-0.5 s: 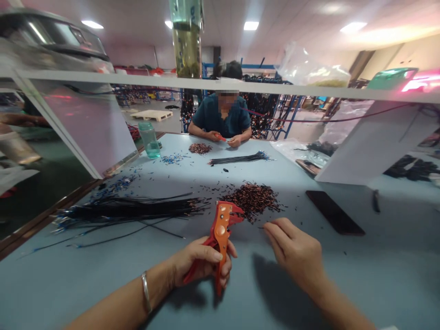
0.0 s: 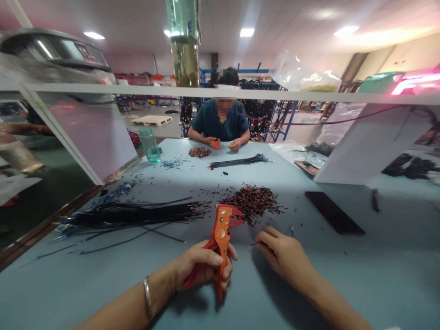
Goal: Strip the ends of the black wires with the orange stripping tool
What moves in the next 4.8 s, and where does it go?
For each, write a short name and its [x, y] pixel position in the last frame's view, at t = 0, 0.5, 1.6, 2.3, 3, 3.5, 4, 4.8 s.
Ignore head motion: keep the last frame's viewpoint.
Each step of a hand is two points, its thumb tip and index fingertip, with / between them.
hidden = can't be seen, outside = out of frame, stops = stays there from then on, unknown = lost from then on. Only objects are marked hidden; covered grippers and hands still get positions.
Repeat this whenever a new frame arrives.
orange and red wire stripper: [221, 237] [222, 236] [222, 236] [225, 245] [238, 259] [223, 240] [230, 248] [231, 251]
left hand: [221, 262]/[235, 256] [221, 261]/[235, 258] [221, 261]/[235, 257] [226, 257]/[228, 246] [221, 259]/[229, 243] [223, 274]/[242, 254] [225, 282]/[247, 270] [226, 284]/[248, 273]

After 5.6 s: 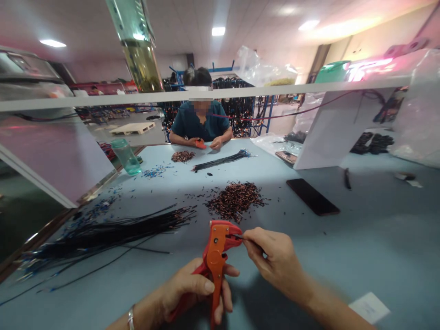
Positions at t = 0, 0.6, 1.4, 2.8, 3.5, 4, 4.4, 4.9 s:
orange and red wire stripper: [216, 256] [215, 257] [214, 258] [191, 238] [193, 241] [200, 245] [204, 251] [228, 272]
left hand: [214, 289]/[237, 274] [215, 293]/[236, 279] [218, 289]/[228, 293] [200, 254]/[200, 264] [209, 269]/[207, 262] [211, 275]/[218, 254] [215, 277]/[215, 258] [210, 275]/[217, 258]
right hand: [249, 240]/[244, 249] [250, 241]/[246, 252] [249, 242]/[246, 251] [254, 232]/[250, 240] [245, 238]/[245, 246] [243, 244]/[242, 250] [247, 238]/[249, 246] [242, 240]/[246, 247]

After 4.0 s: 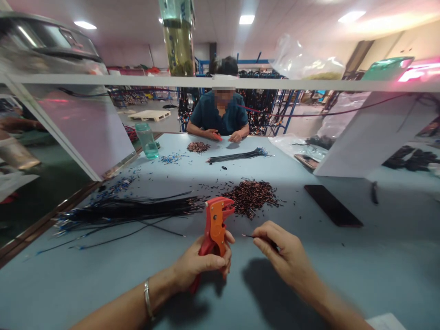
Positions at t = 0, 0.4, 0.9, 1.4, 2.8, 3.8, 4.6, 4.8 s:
orange and red wire stripper: [215, 231] [218, 238] [238, 261] [238, 260] [241, 270] [239, 262] [242, 263] [242, 264]
left hand: [226, 260]/[232, 243] [227, 264]/[228, 246] [219, 261]/[229, 246] [219, 259]/[229, 244] [221, 263]/[231, 250] [217, 261]/[228, 255] stops
right hand: [257, 237]/[255, 244] [263, 233]/[264, 241] [259, 233]/[260, 241] [256, 238]/[257, 248] [243, 264]/[246, 270] [237, 263]/[246, 272] [244, 259]/[249, 272] [243, 260]/[246, 271]

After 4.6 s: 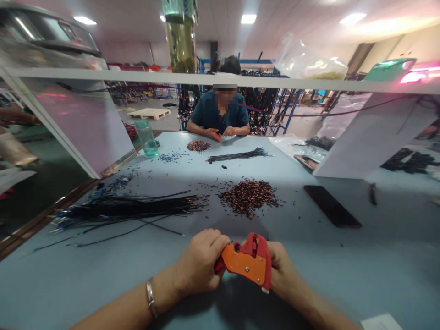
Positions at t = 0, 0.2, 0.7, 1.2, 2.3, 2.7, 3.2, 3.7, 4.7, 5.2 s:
orange and red wire stripper: [241, 262] [241, 263] [240, 263] [239, 263] [206, 218] [207, 219] [207, 220] [207, 220] [211, 224] [211, 224]
short black wire: hidden hidden hidden hidden [241, 248] [251, 224] [238, 241] [236, 239] [242, 232] [254, 226]
left hand: [217, 261]/[227, 254] [218, 260]/[228, 252] [215, 261]/[226, 256] [215, 262]/[225, 258] [210, 233]/[215, 231] [211, 234]/[217, 231] [210, 237]/[217, 232] [210, 239]/[218, 234] [211, 252]/[221, 240] [220, 251]/[219, 239]
right hand: [243, 258]/[248, 272] [243, 260]/[245, 270] [243, 261]/[248, 276] [240, 262]/[248, 279] [250, 243]/[238, 248] [253, 227]/[252, 231] [243, 242]/[238, 244] [244, 237]/[240, 242] [252, 233]/[243, 233] [262, 228]/[256, 232]

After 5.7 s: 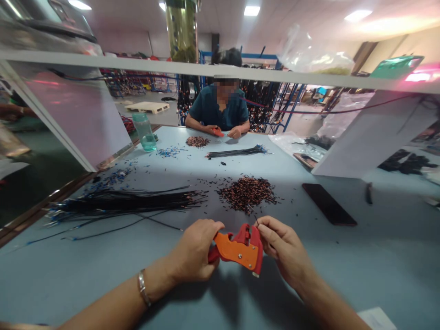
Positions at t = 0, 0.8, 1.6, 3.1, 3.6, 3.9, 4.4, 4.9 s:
orange and red wire stripper: [233, 249] [228, 242] [221, 250] stops
short black wire: [258, 223] [248, 230] [252, 232] [251, 230] [253, 232] stops
left hand: [214, 254]/[226, 232] [216, 246]/[224, 224] [216, 240]/[224, 228] [235, 282]/[235, 272] [236, 285]/[234, 278] [236, 285]/[232, 280] [238, 282]/[228, 276] [240, 281]/[225, 274]
right hand: [257, 224]/[256, 233] [242, 234]/[238, 241] [254, 232]/[247, 239] [260, 231]/[253, 233] [263, 234]/[255, 237] stops

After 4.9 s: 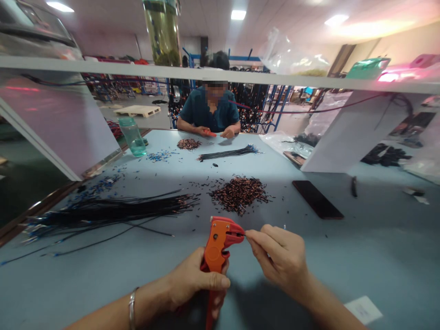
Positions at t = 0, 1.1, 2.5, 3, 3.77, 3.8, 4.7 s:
orange and red wire stripper: [216, 253] [216, 250] [228, 269] stops
left hand: [232, 285]/[218, 279] [236, 282]/[216, 288] [216, 268]/[225, 249] [215, 264]/[224, 254] [216, 261]/[222, 254] stops
right hand: [255, 235]/[246, 240] [252, 237]/[246, 241] [237, 251]/[241, 254] [234, 260]/[240, 268] [230, 264]/[242, 273] [230, 264]/[243, 273] [227, 264]/[240, 282]

